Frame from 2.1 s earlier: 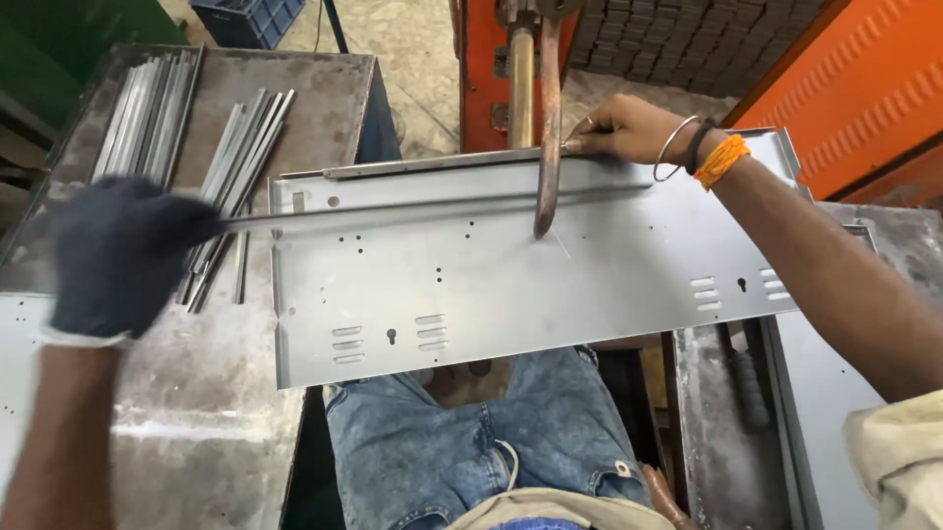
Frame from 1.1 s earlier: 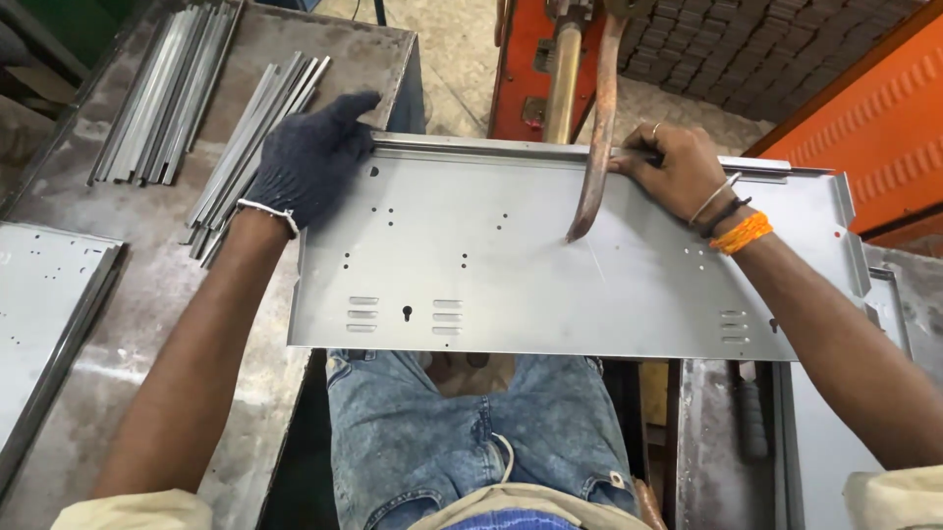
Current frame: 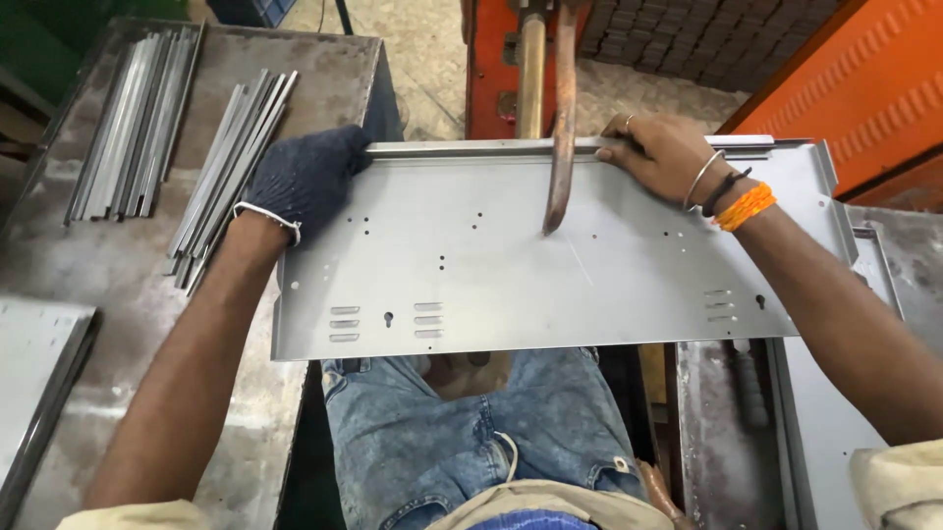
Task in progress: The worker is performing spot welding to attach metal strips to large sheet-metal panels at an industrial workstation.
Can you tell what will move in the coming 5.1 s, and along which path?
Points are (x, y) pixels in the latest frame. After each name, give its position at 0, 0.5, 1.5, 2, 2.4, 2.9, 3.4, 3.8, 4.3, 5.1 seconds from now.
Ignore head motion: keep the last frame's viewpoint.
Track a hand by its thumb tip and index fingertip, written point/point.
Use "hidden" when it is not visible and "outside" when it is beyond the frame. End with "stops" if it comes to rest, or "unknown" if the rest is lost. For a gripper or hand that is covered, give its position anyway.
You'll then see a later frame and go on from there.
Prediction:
vented sheet-metal panel: (560, 247) (546, 315) (656, 331) (697, 320) (733, 329) (629, 316) (483, 307) (449, 328) (363, 321) (411, 327)
long metal spacer bar: (567, 144) (566, 206) (665, 218) (698, 208) (725, 214) (641, 203) (476, 209) (445, 221) (374, 207) (427, 212)
thin metal strip: (564, 155) (565, 213) (664, 227) (696, 217) (724, 223) (640, 212) (474, 218) (430, 217) (373, 216) (428, 221)
left hand: (356, 165)/(362, 150) (353, 211)/(354, 202) (459, 225)/(454, 222) (491, 189)/(498, 164) (502, 171)/(513, 140) (447, 205)/(439, 203) (415, 220)/(405, 185) (510, 232)/(481, 223) (429, 223)/(398, 222) (470, 224)/(440, 226)
right hand: (600, 152)/(612, 138) (609, 209)/(629, 206) (687, 231)/(731, 233) (718, 216)/(768, 219) (759, 226)/(795, 214) (677, 217)/(706, 201) (624, 211)/(652, 218) (610, 226)/(640, 238) (604, 216)/(608, 205) (623, 220)/(626, 187)

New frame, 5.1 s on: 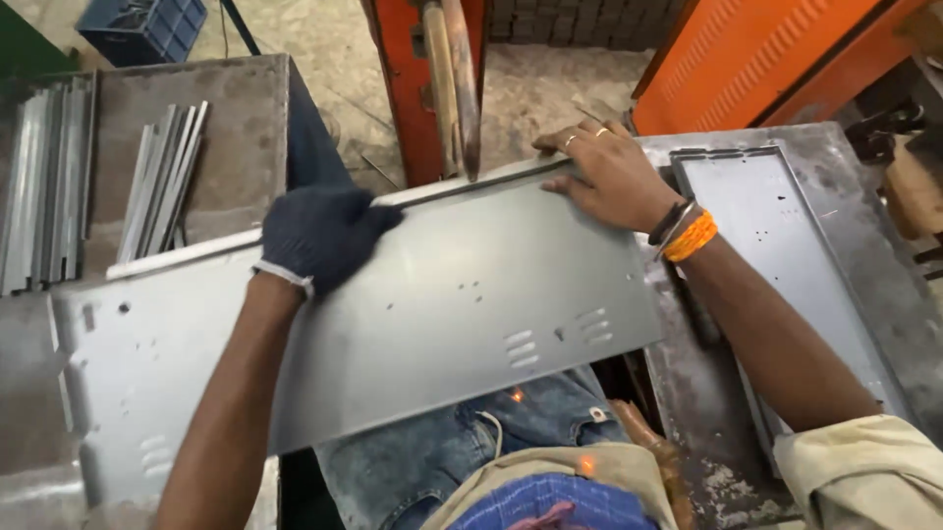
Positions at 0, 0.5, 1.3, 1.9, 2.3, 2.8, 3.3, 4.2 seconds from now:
vented sheet-metal panel: (361, 324) (361, 323) (366, 334) (414, 362) (407, 371) (386, 390) (217, 473) (140, 466)
long metal spacer bar: (354, 209) (348, 213) (355, 227) (413, 280) (448, 281) (561, 266) (498, 275) (472, 309)
left hand: (397, 213)/(371, 221) (397, 214)/(371, 220) (396, 235)/(363, 247) (458, 297)/(439, 279) (455, 304)/(433, 284) (412, 303)/(391, 294) (230, 377)/(215, 385) (412, 289)/(431, 291)
right hand: (544, 181)/(541, 149) (580, 185)/(581, 157) (589, 180)/(581, 173) (502, 293)/(509, 247) (472, 289)/(487, 251) (584, 268)/(591, 250) (543, 279)/(546, 271) (490, 339)/(511, 320)

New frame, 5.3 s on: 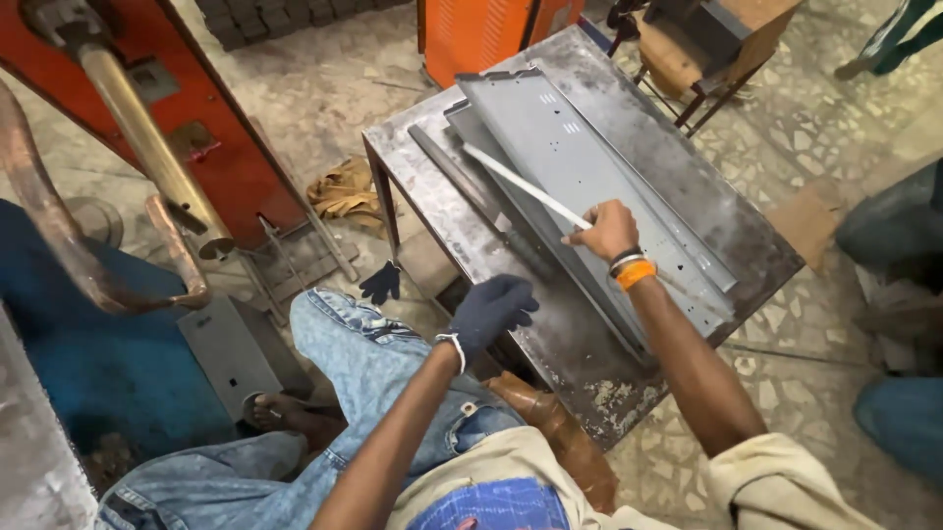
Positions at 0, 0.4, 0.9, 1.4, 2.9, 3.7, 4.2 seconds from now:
vented sheet-metal panel: (589, 199) (587, 214) (457, 271) outside (129, 301) (135, 293) (144, 307)
long metal spacer bar: (582, 224) (585, 222) (561, 146) (326, 211) (195, 161) (178, 155) (190, 159)
left hand: (523, 288)/(529, 288) (539, 278)/(541, 273) (439, 284)/(432, 247) (175, 437)/(164, 383) outside outside outside
right hand: (565, 240)/(579, 231) (574, 220)/(589, 212) (557, 175)/(555, 178) (350, 275)/(341, 255) (199, 170)/(221, 159) (196, 157)/(213, 147) (187, 159)/(202, 153)

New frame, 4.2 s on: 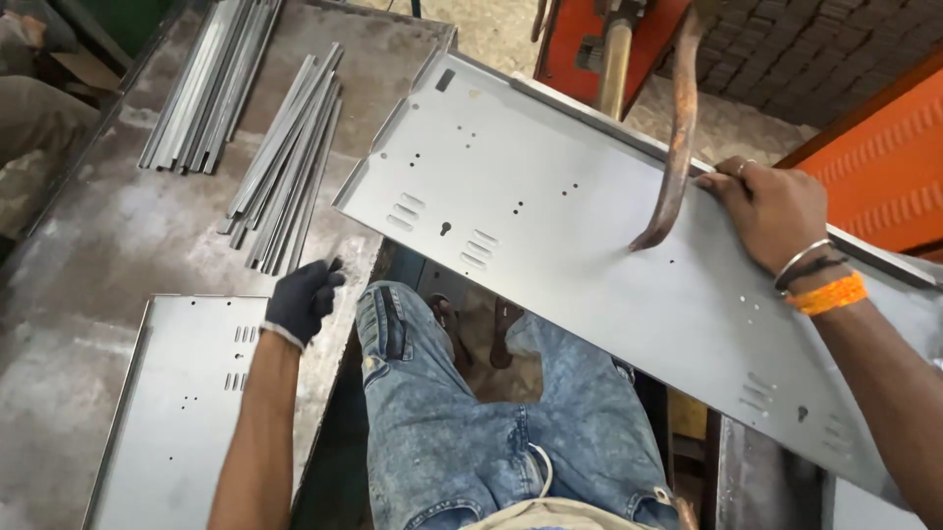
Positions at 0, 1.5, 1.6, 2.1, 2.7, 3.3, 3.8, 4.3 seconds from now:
vented sheet-metal panel: (641, 265) (633, 266) (632, 265) (636, 261) (635, 265) (640, 270) (620, 271) (627, 344)
long metal spacer bar: (707, 174) (678, 165) (677, 164) (656, 160) (659, 162) (673, 166) (656, 168) (669, 232)
thin metal strip: (336, 268) (677, 176) (672, 175) (652, 169) (656, 173) (668, 178) (653, 179) (666, 239)
left hand: (321, 260)/(337, 263) (446, 141)/(443, 135) (445, 147)/(447, 137) (421, 106)/(436, 81) (434, 124)/(447, 106) (454, 140)/(461, 117) (434, 150)/(444, 139) (435, 203)/(445, 188)
right hand: (713, 175)/(714, 174) (681, 174)/(682, 165) (681, 172)/(684, 161) (653, 174)/(668, 171) (650, 175)/(687, 171) (650, 182)/(681, 169) (726, 187)/(735, 176) (777, 248)/(795, 265)

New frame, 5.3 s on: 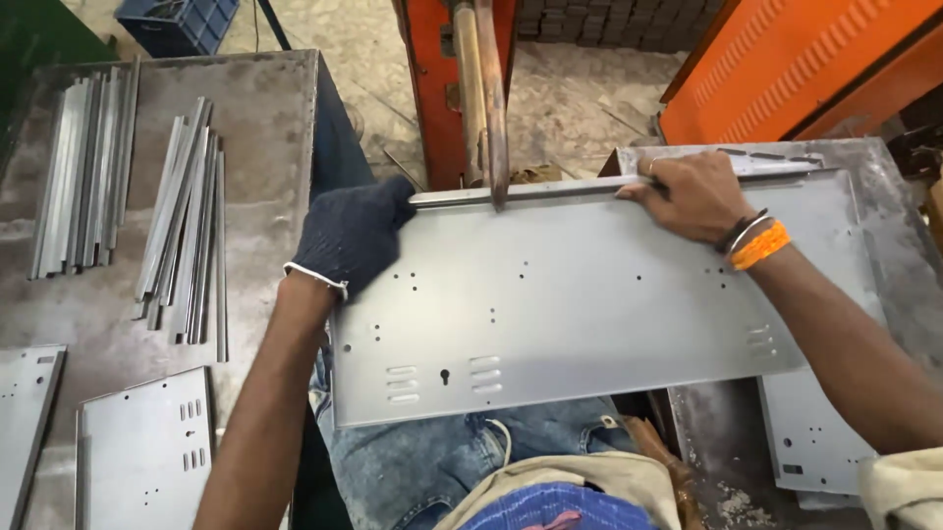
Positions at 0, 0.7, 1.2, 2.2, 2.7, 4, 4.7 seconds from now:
vented sheet-metal panel: (604, 294) (689, 291) (699, 288) (440, 310) (377, 319) (300, 348) (349, 379)
long metal spacer bar: (604, 184) (672, 178) (684, 177) (429, 201) (376, 202) (310, 239) (348, 268)
thin metal strip: (604, 193) (672, 187) (683, 186) (428, 210) (375, 210) (312, 246) (350, 276)
left hand: (395, 212)/(401, 203) (462, 171)/(461, 130) (471, 175)/(474, 157) (465, 210)/(445, 202) (418, 206)/(396, 204) (325, 248)/(304, 234) (367, 280)/(344, 269)
right hand: (619, 193)/(639, 171) (688, 185)/(715, 178) (702, 185)/(725, 166) (550, 195)/(573, 200) (538, 198)/(551, 185) (543, 195)/(542, 187) (561, 222)/(561, 207)

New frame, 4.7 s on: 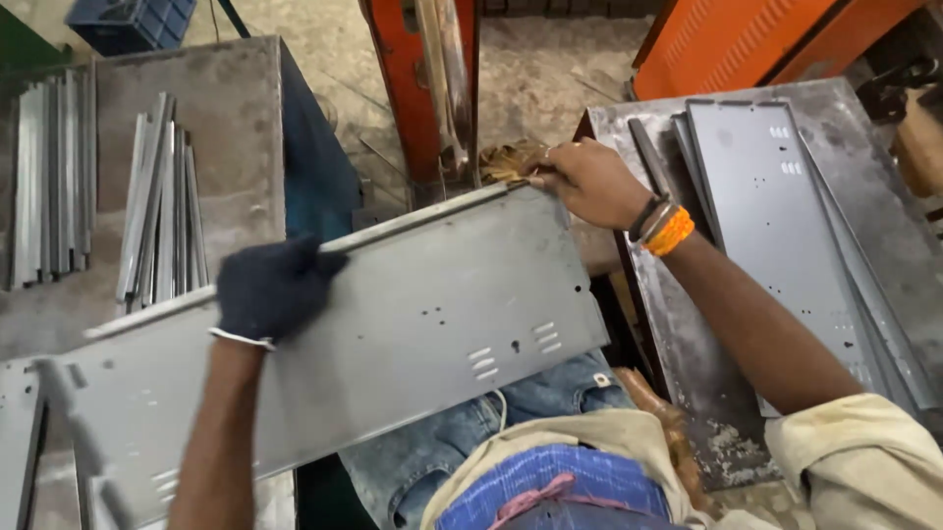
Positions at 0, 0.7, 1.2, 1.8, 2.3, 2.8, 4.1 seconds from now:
vented sheet-metal panel: (332, 350) (384, 371) (277, 439) outside (176, 439) stops
vented sheet-metal panel: (778, 250) (778, 250) (778, 250) (778, 250) (778, 250) (778, 250) (501, 214)
long metal spacer bar: (324, 250) (394, 282) (568, 234) (346, 320) (596, 285) (751, 298) (638, 123)
left hand: (344, 260)/(321, 253) (393, 306)/(373, 289) (248, 358)/(248, 349) (88, 473)/(58, 459) (534, 274)/(543, 274) (653, 270)/(653, 276) (447, 227)/(447, 196)
right hand: (530, 187)/(530, 172) (430, 284)/(431, 248) (593, 245)/(600, 234) (412, 315)/(416, 304) (573, 289)/(592, 278) (736, 298)/(755, 292) (591, 170)/(593, 139)

